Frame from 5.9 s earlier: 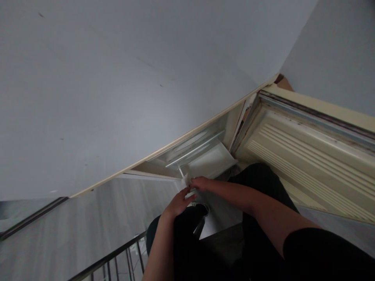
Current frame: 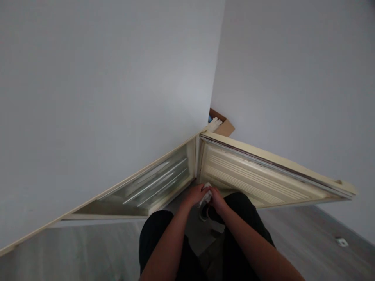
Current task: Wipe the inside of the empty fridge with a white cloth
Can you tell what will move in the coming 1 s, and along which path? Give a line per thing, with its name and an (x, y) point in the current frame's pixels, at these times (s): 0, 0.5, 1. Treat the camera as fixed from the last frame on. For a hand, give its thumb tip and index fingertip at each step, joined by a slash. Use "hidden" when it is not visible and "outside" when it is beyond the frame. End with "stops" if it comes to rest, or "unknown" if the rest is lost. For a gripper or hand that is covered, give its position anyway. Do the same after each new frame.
white cloth: (206, 194) (231, 200) (238, 219)
left hand: (210, 187)/(208, 190) (236, 201)/(232, 198) (238, 230)/(238, 215)
right hand: (209, 186)/(209, 188) (235, 202)/(235, 202) (238, 216)/(234, 220)

